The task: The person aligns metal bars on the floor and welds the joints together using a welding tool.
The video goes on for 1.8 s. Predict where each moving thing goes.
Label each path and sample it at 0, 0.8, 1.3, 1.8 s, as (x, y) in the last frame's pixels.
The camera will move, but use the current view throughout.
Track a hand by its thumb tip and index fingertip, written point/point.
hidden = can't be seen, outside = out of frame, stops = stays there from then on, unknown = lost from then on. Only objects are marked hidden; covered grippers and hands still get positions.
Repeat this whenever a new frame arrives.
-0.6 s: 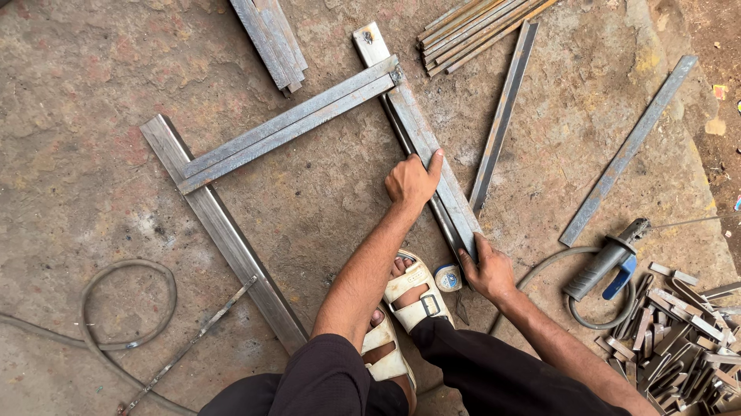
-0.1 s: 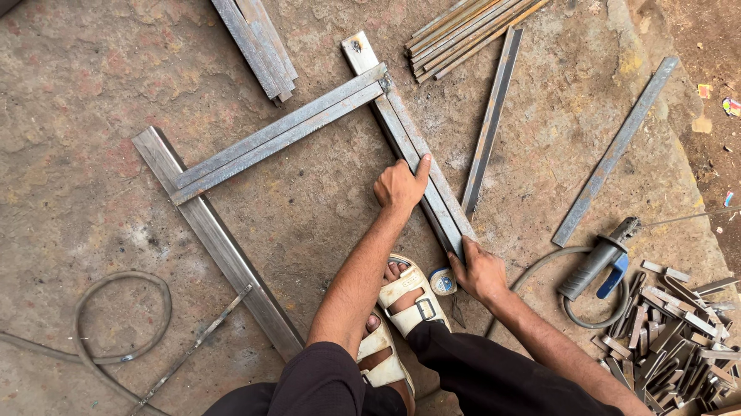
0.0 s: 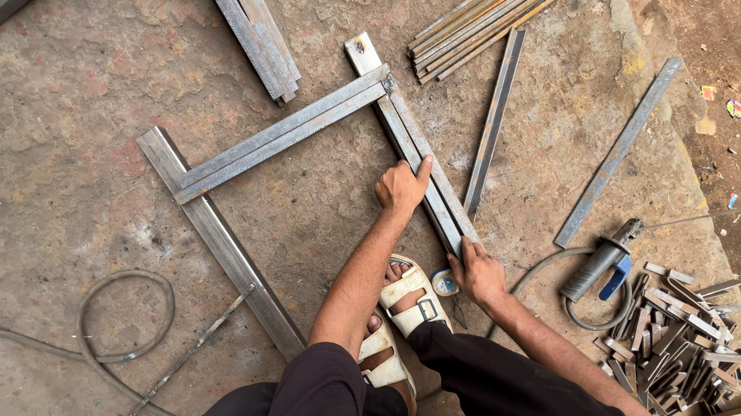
gray steel angle bar: (424, 181) (424, 178) (438, 197) (494, 165)
left hand: (430, 159)/(408, 181) (432, 158)/(409, 179) (443, 178)/(407, 147) (484, 158)/(465, 160)
right hand: (450, 258)/(467, 237) (454, 253)/(470, 227) (473, 260)/(489, 256) (588, 239)/(627, 184)

